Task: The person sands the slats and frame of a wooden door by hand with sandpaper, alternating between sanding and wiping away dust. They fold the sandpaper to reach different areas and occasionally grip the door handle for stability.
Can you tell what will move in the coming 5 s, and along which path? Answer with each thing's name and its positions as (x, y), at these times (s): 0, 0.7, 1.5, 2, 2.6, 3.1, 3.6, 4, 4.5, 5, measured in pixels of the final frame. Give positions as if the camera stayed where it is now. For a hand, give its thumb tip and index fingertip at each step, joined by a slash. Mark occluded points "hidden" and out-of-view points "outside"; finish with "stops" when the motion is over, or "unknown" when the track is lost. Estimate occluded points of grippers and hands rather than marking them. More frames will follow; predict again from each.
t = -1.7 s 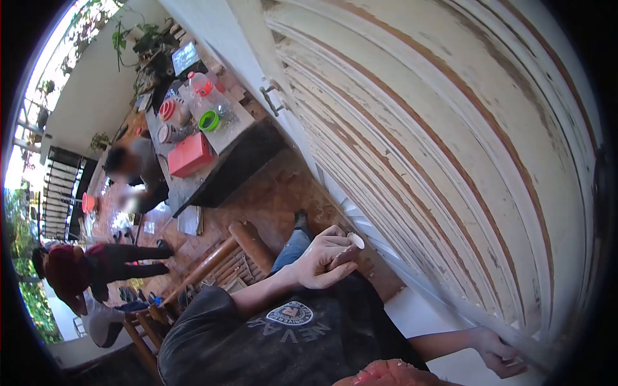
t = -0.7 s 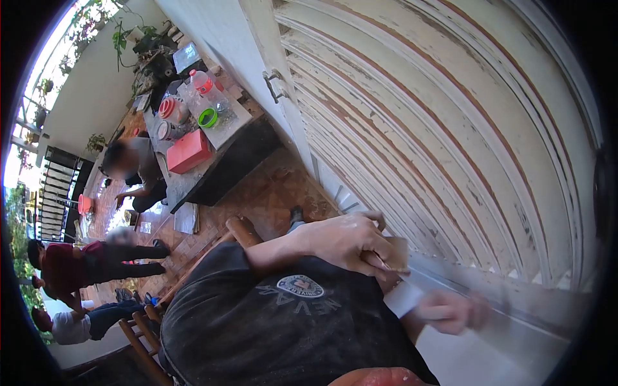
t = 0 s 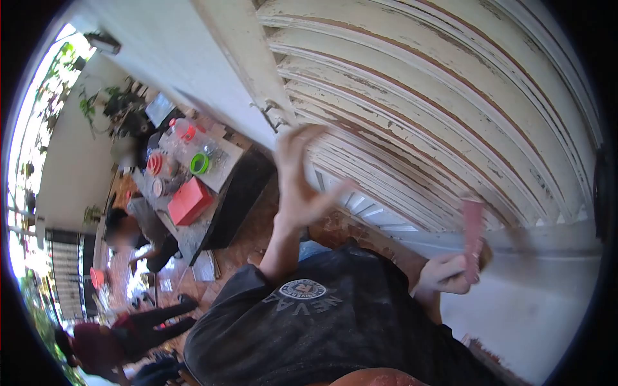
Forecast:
reddish-brown sandpaper: (472, 236) (431, 162) (403, 194) (337, 205) (283, 192) (293, 176) (375, 180) (357, 142) (351, 139) (351, 140)
left hand: (352, 183)/(326, 132) (271, 107)/(274, 119) (274, 115)/(281, 126) (269, 132)/(254, 106) (260, 182)/(258, 129) (274, 174)/(282, 175) (282, 108)/(254, 88) (279, 102)/(276, 97) (280, 106)/(281, 102) (282, 108)/(282, 107)
right hand: (456, 254)/(457, 236) (392, 149)/(387, 141) (413, 214)/(427, 200) (351, 199)/(391, 188) (291, 182)/(320, 161) (285, 180)/(300, 161) (377, 179)/(388, 168) (366, 153)/(358, 127) (354, 139)/(352, 122) (348, 139)/(353, 124)

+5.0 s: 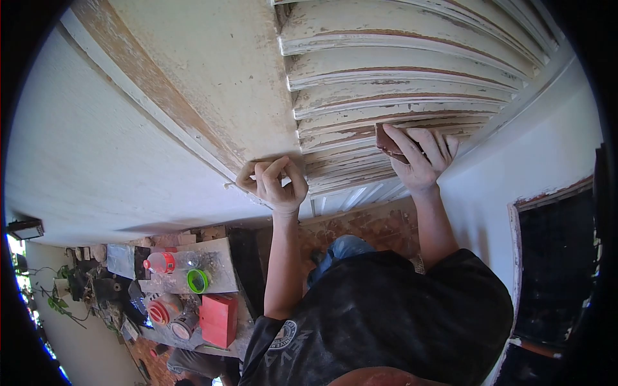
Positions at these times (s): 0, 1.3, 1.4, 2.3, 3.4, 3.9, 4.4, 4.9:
reddish-brown sandpaper: (390, 141) (389, 139) (407, 138) (364, 204) (423, 170) (458, 167) (465, 172) (469, 173)
left hand: (282, 161)/(288, 160) (283, 161)/(289, 161) (284, 160)/(288, 160) (361, 202)/(360, 195) (404, 166)/(399, 168) (447, 166)/(440, 165) (458, 180)/(451, 183) (465, 185)/(460, 191)
right hand: (382, 142)/(387, 125) (374, 136)/(376, 126) (391, 140)/(392, 132) (369, 213)/(386, 200) (441, 167)/(443, 163) (466, 164)/(468, 165) (473, 168)/(463, 157) (478, 159)/(466, 151)

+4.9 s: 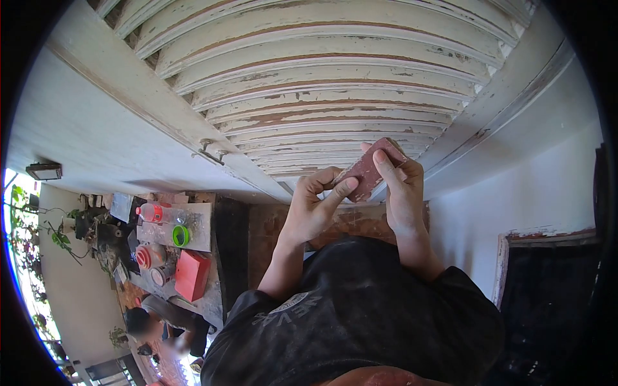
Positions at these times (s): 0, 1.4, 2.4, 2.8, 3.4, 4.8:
reddish-brown sandpaper: (368, 170) (319, 180) (282, 153) (316, 142) (337, 130) (339, 134)
left hand: (357, 183)/(359, 189) (290, 176)/(304, 177) (207, 140)/(202, 137) (223, 139)/(221, 144) stops
right hand: (378, 154)/(367, 144) (312, 191)/(304, 156) (286, 152)/(291, 139) (309, 142)/(313, 133) (331, 123)/(344, 115) (333, 124)/(340, 119)

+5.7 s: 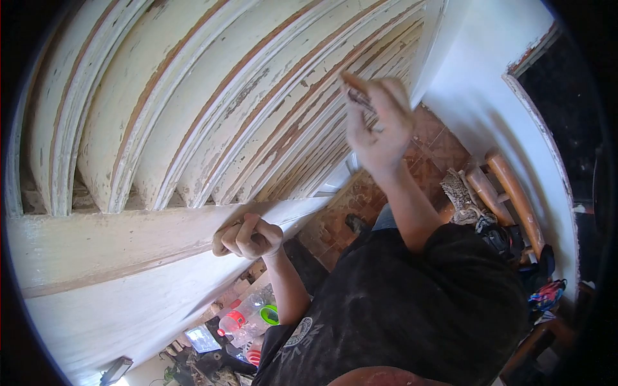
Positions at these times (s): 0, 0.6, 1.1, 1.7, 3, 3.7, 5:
reddish-brown sandpaper: (356, 94) (352, 105) (353, 96) (307, 164) (296, 155) (338, 130) (334, 136)
right hand: (348, 96)/(347, 80) (343, 105)/(340, 88) (342, 101)/(340, 84) (309, 151)/(298, 137) (306, 149)/(298, 133) (323, 128)/(326, 116) (321, 136)/(326, 135)

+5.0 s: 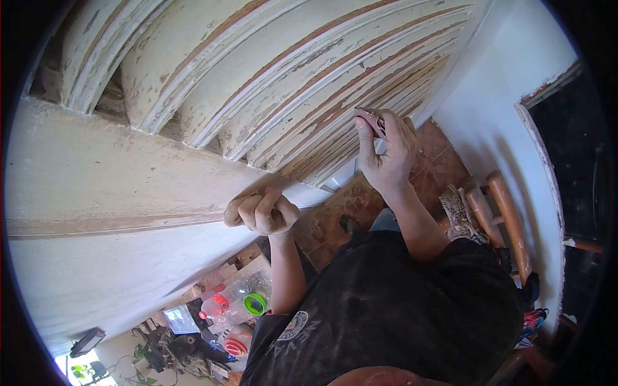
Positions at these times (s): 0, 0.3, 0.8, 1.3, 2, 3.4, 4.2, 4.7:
reddish-brown sandpaper: (372, 122) (359, 129) (368, 123) (363, 142) (352, 202) (384, 191) (369, 204) (355, 217)
left hand: (265, 193)/(279, 194) (265, 192)/(279, 192) (267, 193)/(279, 192) (269, 191)/(279, 193) (358, 230)/(326, 177) (382, 224)/(353, 180) (343, 207)/(346, 200) (301, 204)/(345, 195)
right hand: (359, 119)/(364, 119) (350, 127)/(356, 126) (356, 121)/(362, 119) (355, 147)/(354, 130) (355, 201)/(351, 174) (382, 179)/(391, 140) (378, 186)/(376, 178) (383, 210)/(376, 215)

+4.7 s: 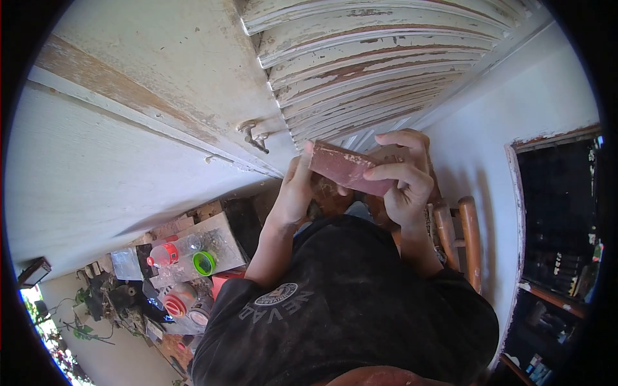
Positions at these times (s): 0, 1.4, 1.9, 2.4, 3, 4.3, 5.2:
reddish-brown sandpaper: (350, 169) (353, 165) (342, 157) (343, 160) (344, 165) (349, 165) (420, 122)
left hand: (300, 142)/(341, 150) (343, 176)/(307, 131) (321, 165)/(326, 144) (321, 162)/(328, 153) (329, 166)/(333, 158) (344, 171)/(345, 162) (400, 133)/(397, 139)
right hand: (379, 169)/(373, 168) (362, 177)/(361, 158) (364, 171)/(377, 129) (366, 157)/(362, 142) (367, 150)/(364, 152) (350, 174)/(355, 155) (425, 120)/(418, 107)

